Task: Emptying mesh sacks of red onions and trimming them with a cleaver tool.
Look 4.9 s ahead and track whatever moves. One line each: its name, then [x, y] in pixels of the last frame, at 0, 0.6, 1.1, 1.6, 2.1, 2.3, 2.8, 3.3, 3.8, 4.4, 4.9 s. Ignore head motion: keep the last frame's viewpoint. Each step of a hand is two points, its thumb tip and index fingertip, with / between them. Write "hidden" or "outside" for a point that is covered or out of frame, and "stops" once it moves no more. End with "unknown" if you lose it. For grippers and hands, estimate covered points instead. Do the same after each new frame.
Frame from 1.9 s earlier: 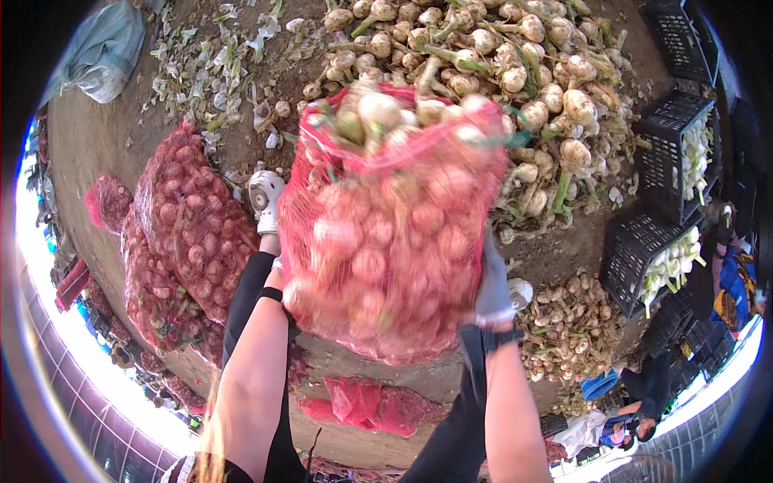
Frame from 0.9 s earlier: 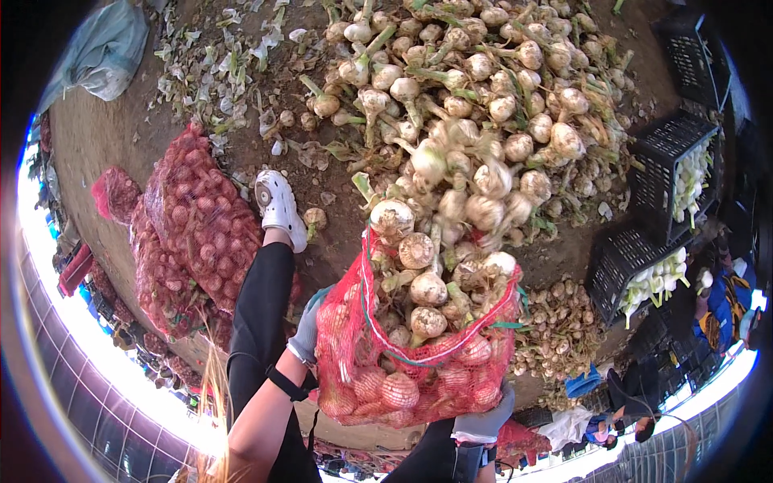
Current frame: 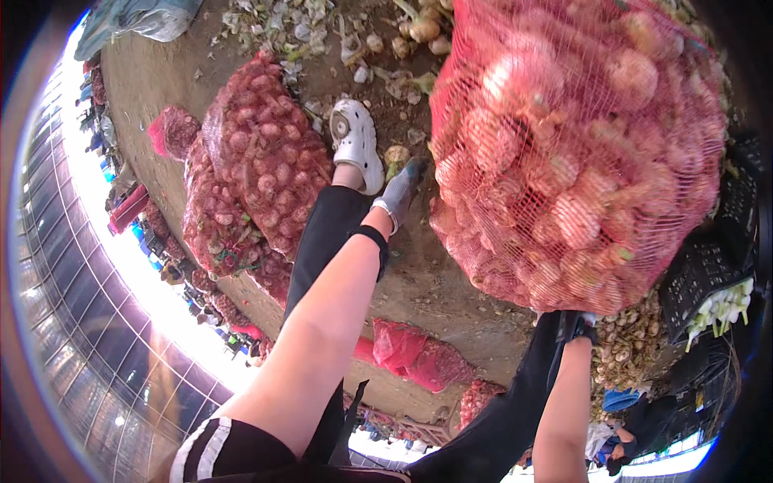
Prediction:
red mesh onion sack: [574, 157] [541, 198] [529, 187] [573, 162] [513, 132] [559, 147] [525, 169] [514, 182] [459, 168] [469, 178] [476, 185]
left hand: [413, 163]/[422, 163] [448, 187]/[460, 186] [410, 142]/[427, 137] [449, 149]/[452, 148] [384, 106]/[419, 107] [428, 169]/[447, 161] unknown
right hand: [576, 269]/[574, 259] [556, 268]/[558, 259] [574, 267]/[604, 238] [636, 236]/[628, 219] [622, 242]/[615, 228] [638, 249]/[636, 230] [578, 276]/[566, 266] [562, 292]/[553, 284] [542, 308]/[528, 297] unknown

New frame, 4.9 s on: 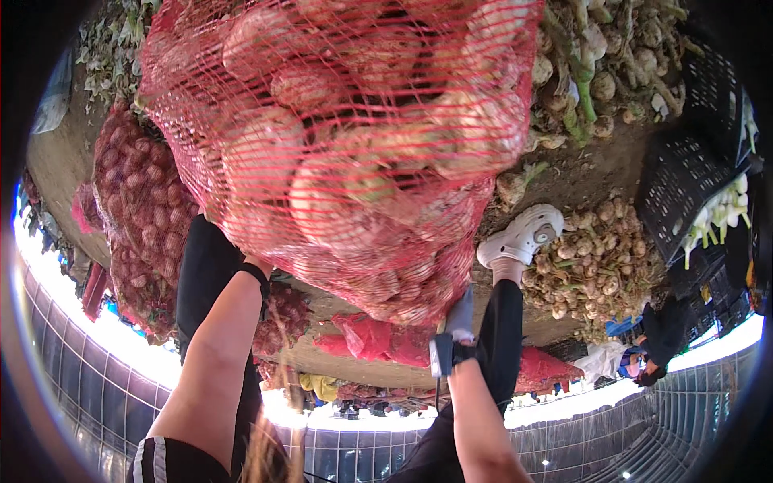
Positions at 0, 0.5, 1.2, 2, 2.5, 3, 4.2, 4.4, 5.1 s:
red mesh onion sack: [344, 145] [321, 157] [303, 204] [91, 323] hidden hidden hidden hidden hidden
right hand: [446, 287]/[447, 273] [404, 338]/[416, 313] outside outside unknown

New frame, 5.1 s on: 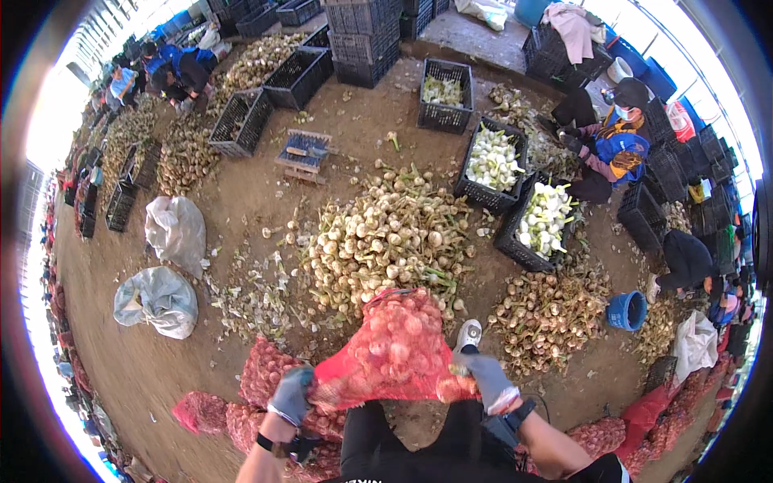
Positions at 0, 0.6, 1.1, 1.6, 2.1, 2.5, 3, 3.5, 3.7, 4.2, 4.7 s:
red mesh onion sack: [393, 354] [375, 392] [400, 355] [397, 346] [382, 345] [368, 346] [390, 338] [376, 349] [359, 342] [326, 312] [354, 287]
left hand: [312, 380]/[315, 370] [266, 414]/[258, 394] [325, 370]/[333, 369] [336, 372]/[340, 373] [316, 352]/[319, 349] [359, 355]/[366, 353] [402, 347]/[391, 350] [337, 376]/[338, 372] [285, 349]/[289, 339] [244, 365]/[249, 345] [393, 358]/[388, 351]
right hand: [459, 366]/[456, 368] [560, 301]/[533, 273] [518, 299]/[497, 299] [474, 349]/[477, 365] [483, 385]/[475, 381] [467, 381]/[463, 383] [458, 401]/[448, 388] [507, 362]/[492, 351] [524, 299]/[510, 266] [624, 156]/[610, 112] [395, 348]/[392, 317]

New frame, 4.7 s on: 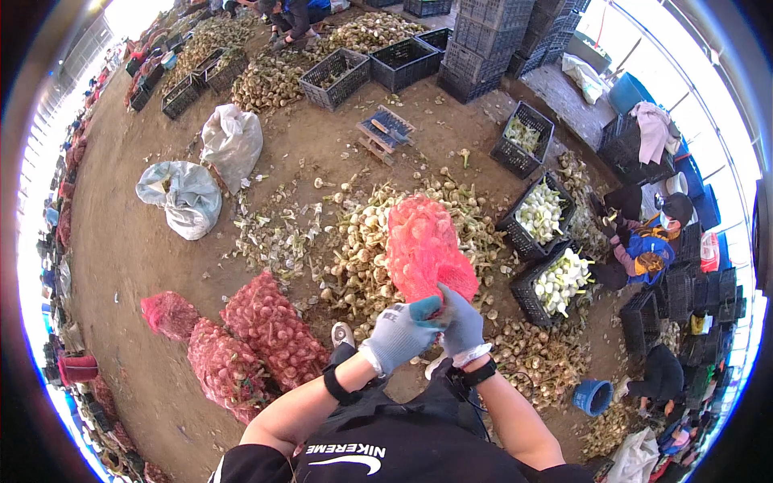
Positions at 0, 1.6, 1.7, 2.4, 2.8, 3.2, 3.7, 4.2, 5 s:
red mesh onion sack: [425, 251] [439, 223] [470, 200] [528, 209] [541, 238] [566, 352] [555, 421] [452, 351] outside
left hand: [439, 315]/[433, 310] [240, 396]/[246, 394] [237, 391]/[244, 390] [252, 359]/[249, 350] [264, 334]/[218, 300] [346, 337]/[325, 240] [418, 380]/[429, 359] [439, 430]/[455, 410] [481, 450]/[477, 446]
right hand: [429, 315]/[438, 288] [457, 182]/[464, 159] [510, 166]/[517, 118] [666, 175]/[662, 148] [688, 242]/[688, 212] [677, 379]/[703, 338] [589, 473]/[623, 450] outside/[490, 481] outside

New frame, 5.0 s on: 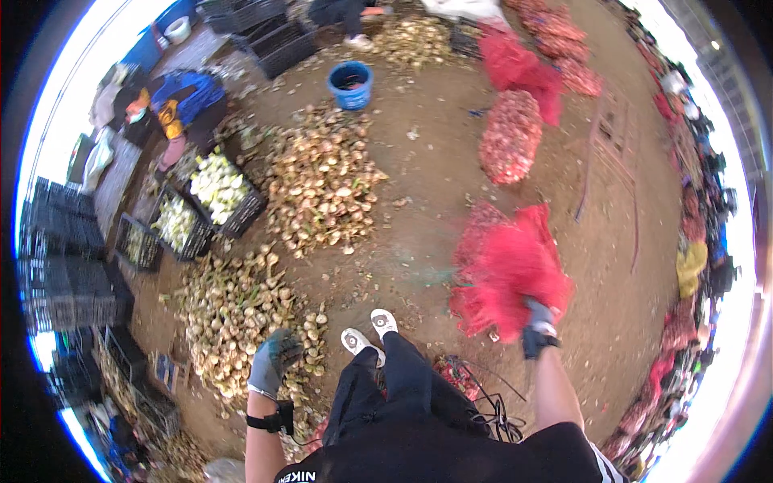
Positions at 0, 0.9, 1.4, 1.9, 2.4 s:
red mesh onion sack: [513, 275] [465, 299] stops
left hand: [275, 339]/[284, 334] [289, 456]/[289, 448] [415, 446]/[414, 438] [496, 433]/[493, 431] [514, 426]/[507, 427]
right hand: [521, 296]/[521, 290] [465, 232]/[469, 234] [419, 196]/[413, 197] [391, 209]/[391, 203] [395, 301]/[394, 292]

